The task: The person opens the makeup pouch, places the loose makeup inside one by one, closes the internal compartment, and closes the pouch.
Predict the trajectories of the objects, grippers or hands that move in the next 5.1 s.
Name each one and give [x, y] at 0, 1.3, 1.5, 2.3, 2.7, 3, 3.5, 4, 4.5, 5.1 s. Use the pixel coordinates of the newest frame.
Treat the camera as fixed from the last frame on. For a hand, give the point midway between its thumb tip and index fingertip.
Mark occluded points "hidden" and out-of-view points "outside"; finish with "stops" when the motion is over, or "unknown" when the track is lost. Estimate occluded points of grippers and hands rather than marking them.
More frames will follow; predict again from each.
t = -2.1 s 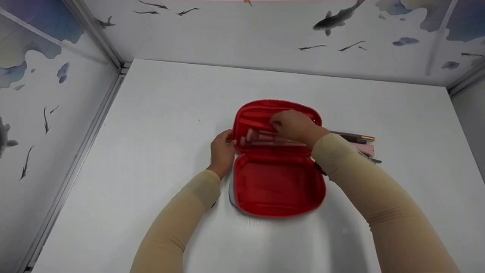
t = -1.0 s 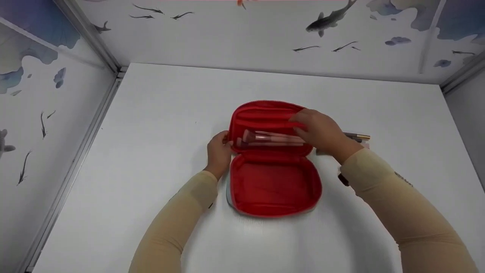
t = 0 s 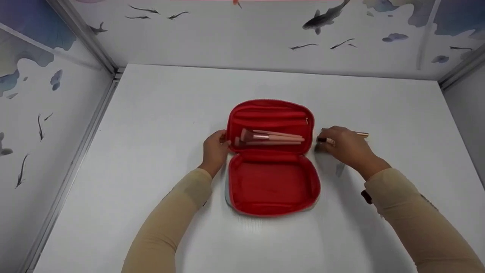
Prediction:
dark-handled makeup brush: [339, 151] [339, 151] [339, 151] [339, 152] [337, 152] [338, 150] [340, 141] [337, 134] [326, 128] [292, 121]
right hand: [322, 143] [333, 151] [334, 151] [333, 152] [332, 153] [333, 152] [335, 143] [333, 136] [317, 125] [283, 120]

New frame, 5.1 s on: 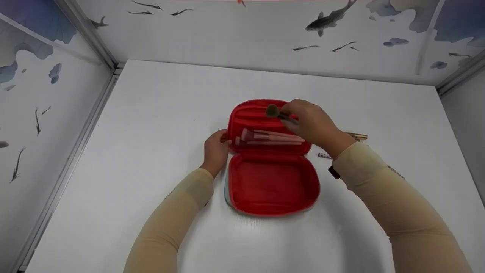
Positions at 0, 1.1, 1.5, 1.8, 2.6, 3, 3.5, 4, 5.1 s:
dark-handled makeup brush: [294, 122] [273, 116] [273, 119] [276, 121] [276, 127] [274, 132] stops
right hand: [285, 121] [265, 117] [267, 121] [270, 124] [270, 128] [269, 130] [268, 132] [270, 127] [276, 124]

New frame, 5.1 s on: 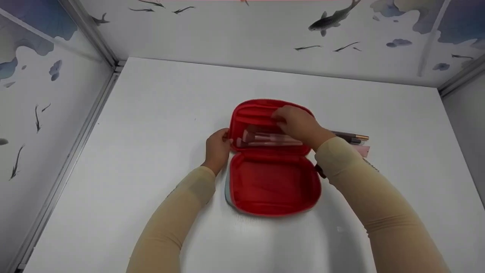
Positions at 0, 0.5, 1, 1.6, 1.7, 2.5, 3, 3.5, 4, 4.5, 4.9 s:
left hand: [236, 136] [236, 136] [236, 135] [236, 135] [236, 135] [235, 148] [233, 171] [235, 189] [236, 193] stops
right hand: [278, 124] [294, 133] [307, 142] [311, 151] [311, 152] [321, 162] [333, 170] [343, 172] [346, 167] [342, 162] [339, 161]

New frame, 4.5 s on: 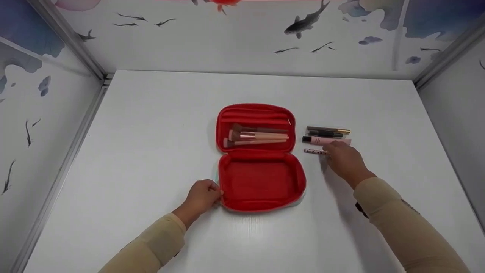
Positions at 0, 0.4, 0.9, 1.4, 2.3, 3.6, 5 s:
black-and-white patterned makeup pencil: [325, 153] [325, 153] [325, 153] [325, 152] [313, 151] [268, 191] [266, 199]
right hand: [326, 155] [323, 155] [321, 155] [321, 155] [308, 154] [267, 196] [268, 204]

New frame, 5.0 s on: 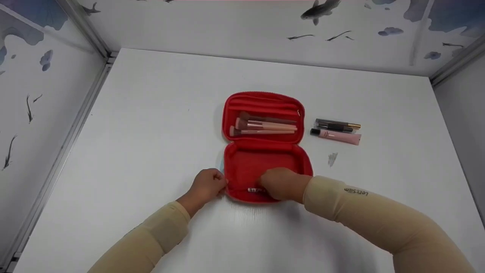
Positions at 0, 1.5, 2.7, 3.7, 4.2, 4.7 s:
right hand: [272, 195] [282, 166] [330, 139] [327, 135] stops

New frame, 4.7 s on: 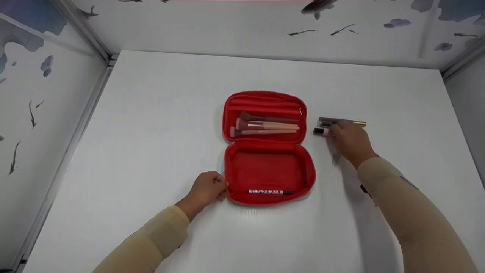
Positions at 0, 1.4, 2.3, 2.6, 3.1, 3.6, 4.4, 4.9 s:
pink tube with black cap: [339, 134] [333, 132] [310, 144] [298, 151] [277, 169] [273, 183] stops
right hand: [332, 134] [324, 130] [304, 146] [292, 153] [272, 172] [266, 185] [263, 189] [263, 189]

